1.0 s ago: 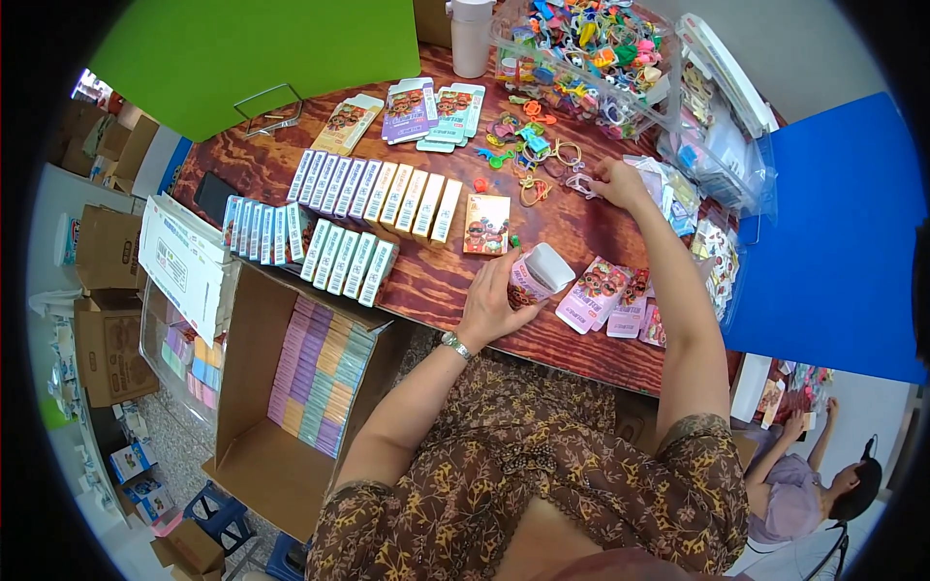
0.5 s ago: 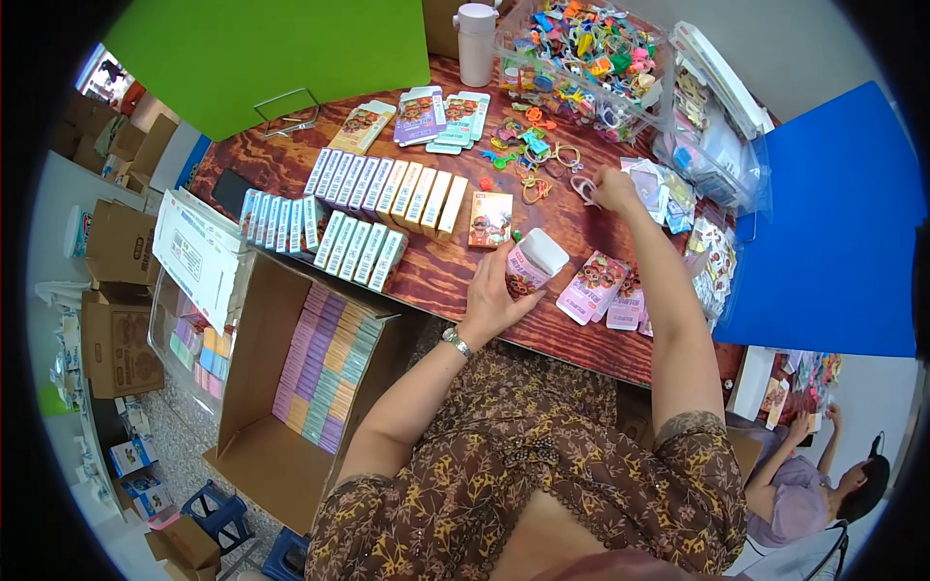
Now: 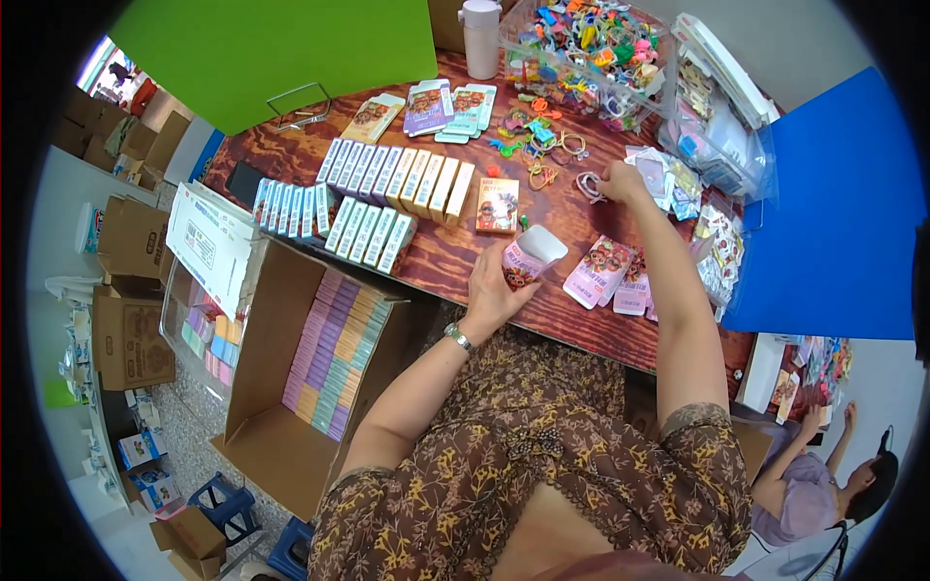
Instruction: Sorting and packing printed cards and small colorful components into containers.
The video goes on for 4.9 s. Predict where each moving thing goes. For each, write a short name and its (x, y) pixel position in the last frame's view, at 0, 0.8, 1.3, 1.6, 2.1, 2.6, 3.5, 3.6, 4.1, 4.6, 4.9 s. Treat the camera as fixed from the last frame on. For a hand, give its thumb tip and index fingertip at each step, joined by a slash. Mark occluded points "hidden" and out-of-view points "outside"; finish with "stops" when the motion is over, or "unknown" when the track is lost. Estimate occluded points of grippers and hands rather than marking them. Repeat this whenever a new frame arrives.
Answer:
pale pink plastic ring toy: (590, 186) (589, 186) (589, 186) (587, 188) (583, 192) (555, 218) (546, 267) (545, 261) (548, 238) hidden hidden
right hand: (600, 185)/(605, 182) (588, 187)/(584, 162) (568, 250)/(530, 241) (585, 201)/(575, 182) (583, 184)/(580, 178) (572, 195)/(567, 181) (540, 239)/(536, 226) (546, 243)/(540, 229) (566, 235)/(567, 225) (561, 227)/(561, 213) (657, 200)/(655, 183)

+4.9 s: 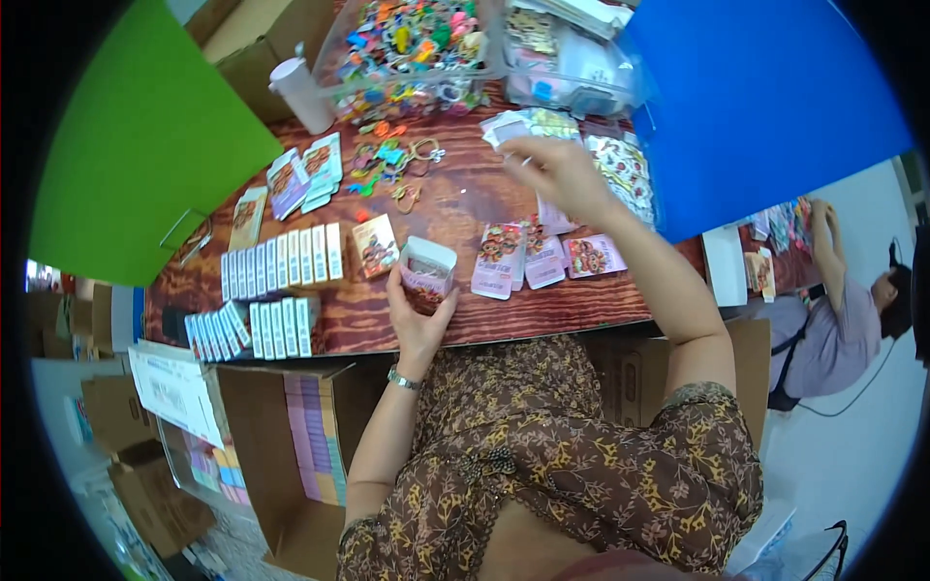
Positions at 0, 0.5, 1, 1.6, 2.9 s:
open pink printed carton: (426, 276) (442, 279) (443, 279) (445, 278) (443, 272)
small printed sticker sheet: hidden (612, 161) (608, 187) (612, 192) (443, 263)
left hand: (455, 293)/(405, 262) (465, 298)/(422, 262) (468, 299)/(426, 262) (468, 299)/(427, 261) (470, 292)/(409, 256)
right hand: (516, 168)/(507, 152) (621, 171)/(629, 164) (608, 187)/(609, 182) (611, 194)/(611, 180) (465, 270)/(452, 247)

